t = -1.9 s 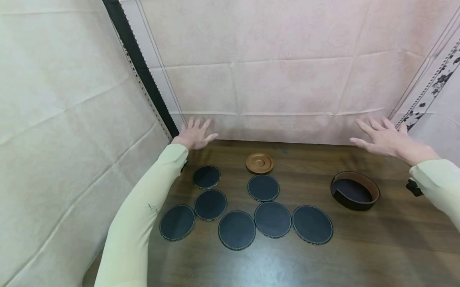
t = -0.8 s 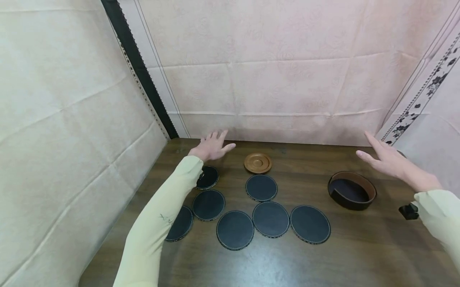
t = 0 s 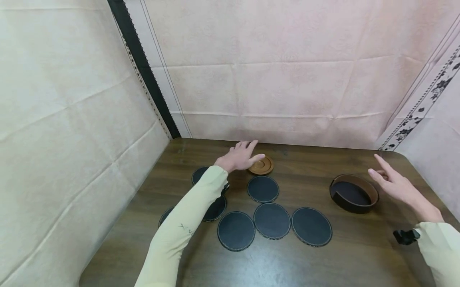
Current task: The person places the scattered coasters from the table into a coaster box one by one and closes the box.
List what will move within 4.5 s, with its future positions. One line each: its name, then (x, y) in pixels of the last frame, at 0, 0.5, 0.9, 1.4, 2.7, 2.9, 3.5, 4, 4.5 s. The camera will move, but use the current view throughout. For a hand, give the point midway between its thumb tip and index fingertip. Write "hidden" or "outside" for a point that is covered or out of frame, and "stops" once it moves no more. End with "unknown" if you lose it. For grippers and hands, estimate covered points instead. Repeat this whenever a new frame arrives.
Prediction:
round black coaster: (312, 226) (312, 226) (312, 226) (312, 226) (311, 226) (311, 226) (324, 211) (339, 195) (351, 184)
left hand: (259, 148) (276, 157) (296, 174) (310, 195) (315, 221) (314, 216) (321, 196) (326, 183) (333, 177)
right hand: (371, 163) (371, 176) (369, 181) (368, 185) stops

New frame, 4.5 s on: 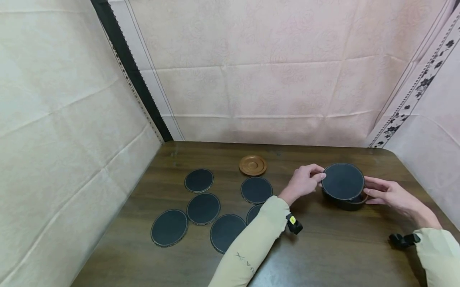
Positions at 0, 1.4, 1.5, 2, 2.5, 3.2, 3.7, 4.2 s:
round black coaster: (343, 182) (344, 186) (344, 187) (344, 191) stops
left hand: (324, 175) (329, 182) (329, 183) (328, 189) (324, 184) (306, 195) (292, 205) (273, 211)

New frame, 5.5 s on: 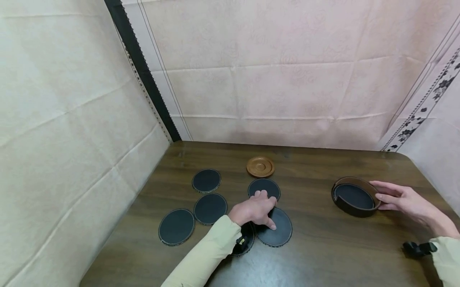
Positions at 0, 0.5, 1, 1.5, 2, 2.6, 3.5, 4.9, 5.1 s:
round black coaster: (273, 227) (277, 228) (282, 224) (300, 218) (320, 202) (339, 188) (353, 181) (356, 194) (356, 194)
left hand: (274, 219) (277, 214) (284, 210) (295, 204) (309, 189) (320, 179) (333, 176) (342, 183) (341, 186)

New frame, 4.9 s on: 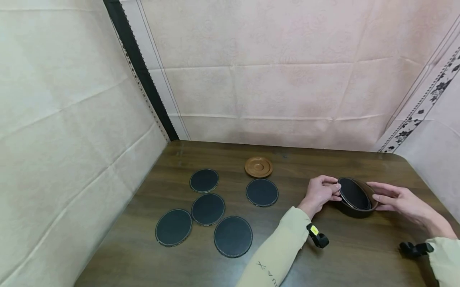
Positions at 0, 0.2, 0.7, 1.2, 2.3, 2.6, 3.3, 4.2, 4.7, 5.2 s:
round black coaster: (262, 193) (262, 193) (262, 193) (262, 193) (262, 193) (262, 193) (266, 196) (263, 194) (268, 195) (279, 195)
left hand: (339, 184) (339, 187) (335, 185) (317, 183) (275, 183) (268, 184) (262, 189) (260, 185) (262, 179) (270, 177)

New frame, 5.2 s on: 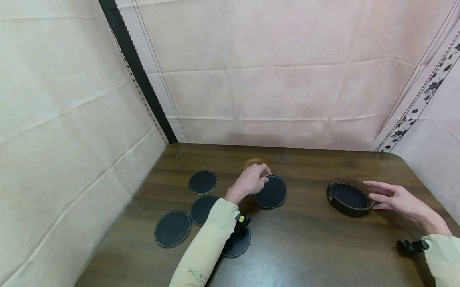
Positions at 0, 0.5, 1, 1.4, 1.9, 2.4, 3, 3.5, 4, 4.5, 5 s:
round black coaster: (271, 192) (283, 188) (298, 184) (314, 182) (334, 182) (344, 182) (349, 186) (353, 193) (350, 195) stops
left hand: (268, 178) (279, 175) (291, 172) (303, 172) (319, 173) (326, 174) (331, 180) (336, 185) (330, 187) (310, 184) (298, 184)

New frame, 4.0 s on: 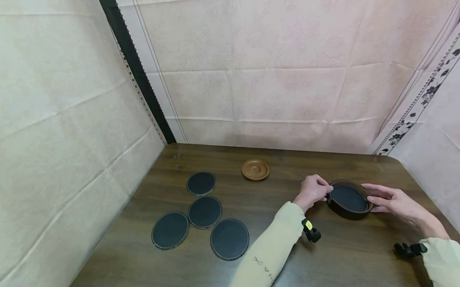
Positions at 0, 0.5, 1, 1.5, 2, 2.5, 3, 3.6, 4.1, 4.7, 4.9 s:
round black coaster: (230, 239) (230, 239) (230, 239) (230, 239) (230, 239) (230, 239) (230, 239) (232, 241) (242, 237) (263, 232) (271, 231)
left hand: (329, 189) (309, 186) (297, 186) (285, 191) (262, 196) (247, 212) (240, 228) (238, 229) (243, 216) (255, 212) (261, 211)

